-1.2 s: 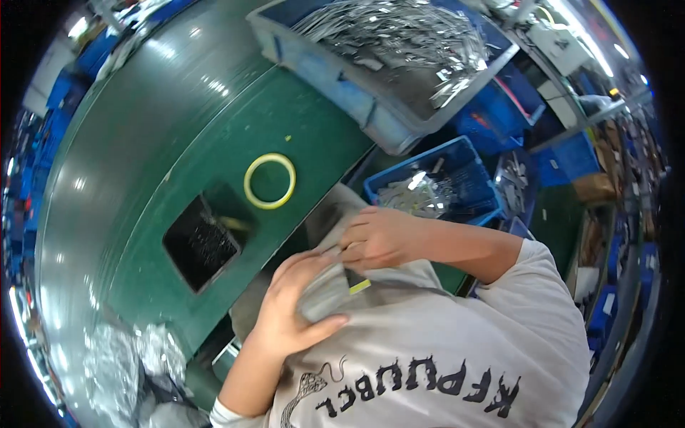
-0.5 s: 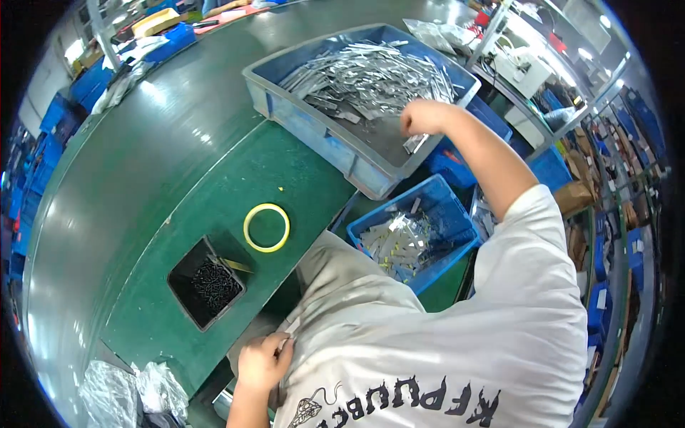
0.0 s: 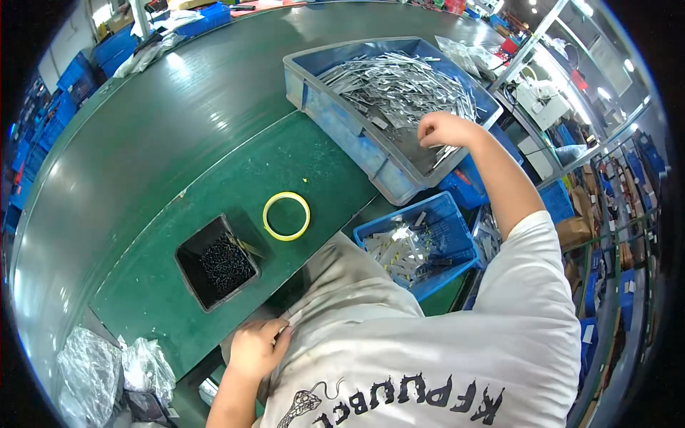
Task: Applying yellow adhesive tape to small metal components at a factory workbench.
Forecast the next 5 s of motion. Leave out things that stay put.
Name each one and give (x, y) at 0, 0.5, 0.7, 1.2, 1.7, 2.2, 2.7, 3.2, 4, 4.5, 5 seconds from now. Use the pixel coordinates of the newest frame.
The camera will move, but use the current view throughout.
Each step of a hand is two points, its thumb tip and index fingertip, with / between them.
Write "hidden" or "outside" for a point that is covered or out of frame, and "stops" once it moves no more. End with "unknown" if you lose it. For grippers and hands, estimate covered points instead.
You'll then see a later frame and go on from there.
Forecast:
yellow tape roll: (287, 216) (287, 216) (287, 216) (287, 216) (297, 274) (291, 294) (288, 294) (286, 294) (284, 301) (291, 301) (291, 299)
flat metal strip with holes: hidden (417, 101) (380, 166) (269, 312) (264, 311) (272, 314) (273, 315) (273, 316) (266, 324) (269, 324) (274, 335)
left hand: (289, 330)/(284, 327) (293, 333)/(287, 330) (286, 334)/(281, 327) (271, 317)/(284, 318) (265, 316)/(273, 311) (275, 320)/(280, 316) (277, 320)/(281, 318) (277, 321)/(282, 320) (270, 323)/(281, 333) (277, 323)/(277, 312) (265, 320)/(277, 313)
right hand: (426, 145)/(425, 141) (438, 84)/(435, 85) (421, 130)/(418, 124) (285, 256)/(279, 243) (318, 288)/(312, 283) (317, 314)/(310, 301) (314, 315)/(307, 301) (312, 312)/(303, 301) (308, 327)/(295, 317) (308, 314)/(288, 302) (310, 315)/(289, 309)

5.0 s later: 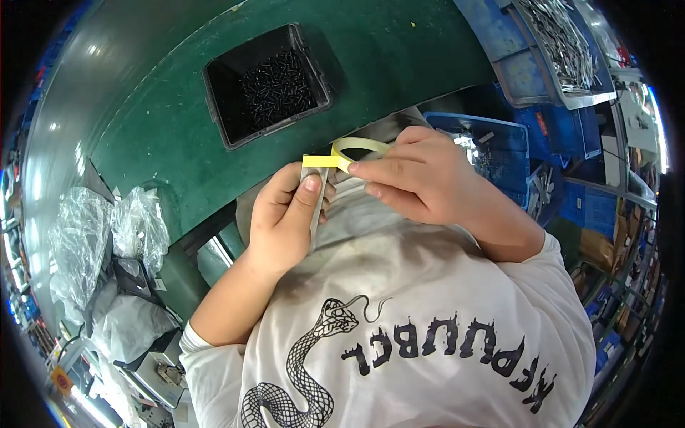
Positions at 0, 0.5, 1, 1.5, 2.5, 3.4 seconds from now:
yellow tape roll: (363, 156) (360, 161) (361, 158) (361, 152) (351, 33) (356, 36)
flat metal strip with holes: (317, 201) (317, 179) (308, 190) (307, 204) (302, 132) (302, 118)
left hand: (312, 177)/(329, 172) (322, 184)/(312, 162) (303, 176)/(311, 164) (299, 174)/(312, 166) (282, 57)/(287, 85) (273, 50)/(273, 71)
right hand: (376, 188)/(355, 169) (367, 192)/(346, 169) (373, 181)/(353, 162) (369, 182)/(347, 162) (344, 67)/(318, 58) (353, 63)/(330, 49)

